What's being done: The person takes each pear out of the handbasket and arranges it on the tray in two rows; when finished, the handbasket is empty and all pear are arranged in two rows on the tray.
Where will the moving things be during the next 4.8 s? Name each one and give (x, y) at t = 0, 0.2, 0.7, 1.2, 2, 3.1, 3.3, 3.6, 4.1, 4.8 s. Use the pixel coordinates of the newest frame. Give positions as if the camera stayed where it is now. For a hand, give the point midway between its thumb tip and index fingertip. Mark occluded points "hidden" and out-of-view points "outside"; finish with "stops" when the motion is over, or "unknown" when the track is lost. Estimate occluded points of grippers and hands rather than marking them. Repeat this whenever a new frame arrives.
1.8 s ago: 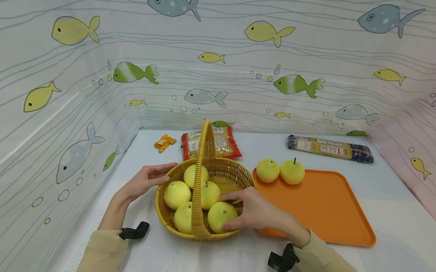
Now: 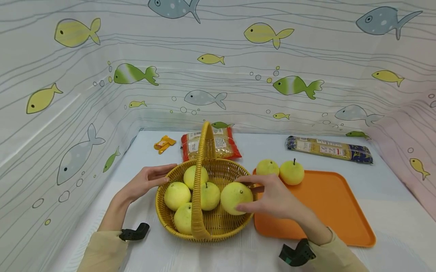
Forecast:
yellow-green pear: (236, 198) (239, 196) (245, 192) (259, 184) (300, 176) (322, 167) (322, 167) (321, 170) (319, 174) (318, 176)
right hand: (232, 196) (234, 194) (241, 188) (256, 180) (299, 169) (324, 161) (324, 161) (322, 163) (318, 168) (316, 170)

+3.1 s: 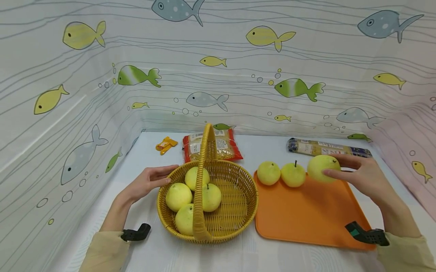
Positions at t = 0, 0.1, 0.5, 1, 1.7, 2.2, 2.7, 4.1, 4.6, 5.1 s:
yellow-green pear: (324, 169) (324, 169) (322, 172) (320, 176) stops
right hand: (326, 163) (326, 163) (323, 165) (319, 170) (318, 171) (317, 172) (316, 173) (326, 163) (318, 159) (303, 160)

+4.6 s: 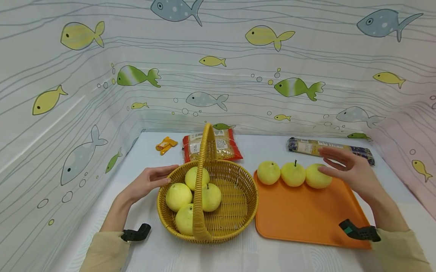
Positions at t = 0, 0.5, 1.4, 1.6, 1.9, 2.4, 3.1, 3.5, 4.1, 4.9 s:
right hand: (318, 159) (303, 160) (254, 177) (241, 180) (221, 184) (205, 186) (204, 193) (203, 196) stops

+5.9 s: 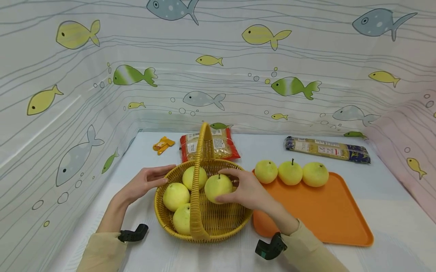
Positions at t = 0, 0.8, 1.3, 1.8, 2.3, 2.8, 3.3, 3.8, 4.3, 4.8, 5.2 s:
yellow-green pear with stem: (219, 189) (237, 175) (250, 169) (272, 164) (295, 163) (317, 160) (333, 161) (346, 164) (345, 171) (343, 175) (341, 176)
right hand: (212, 187) (233, 171) (247, 166) (270, 161) (295, 158) (318, 157) (334, 157) (346, 161) (346, 167) (343, 171) (339, 173)

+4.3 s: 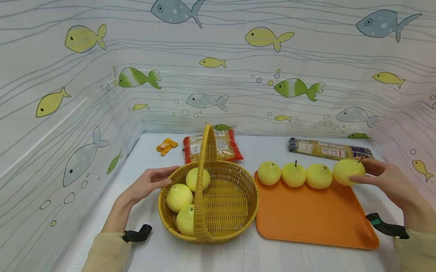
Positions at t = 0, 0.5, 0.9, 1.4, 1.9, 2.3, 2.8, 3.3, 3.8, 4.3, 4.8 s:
yellow-green pear with stem: (349, 172) (347, 177) (345, 178) stops
right hand: (350, 168) (347, 172) (343, 174) (342, 175) (343, 175) (344, 175) (353, 163) (345, 151) (316, 153) (291, 160) (251, 174)

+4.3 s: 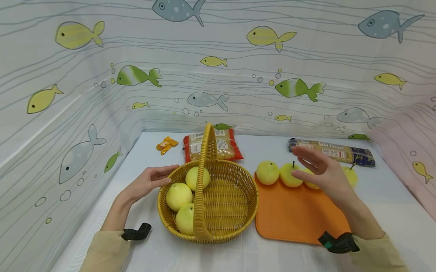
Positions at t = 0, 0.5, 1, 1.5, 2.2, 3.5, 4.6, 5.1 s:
yellow-green pear: (189, 219) (189, 219) (189, 219) (189, 219) (189, 219) (190, 218) (196, 215) (199, 211)
right hand: (291, 160) (251, 173) (218, 186) (197, 198) (182, 214) (184, 217) (196, 215) (197, 209)

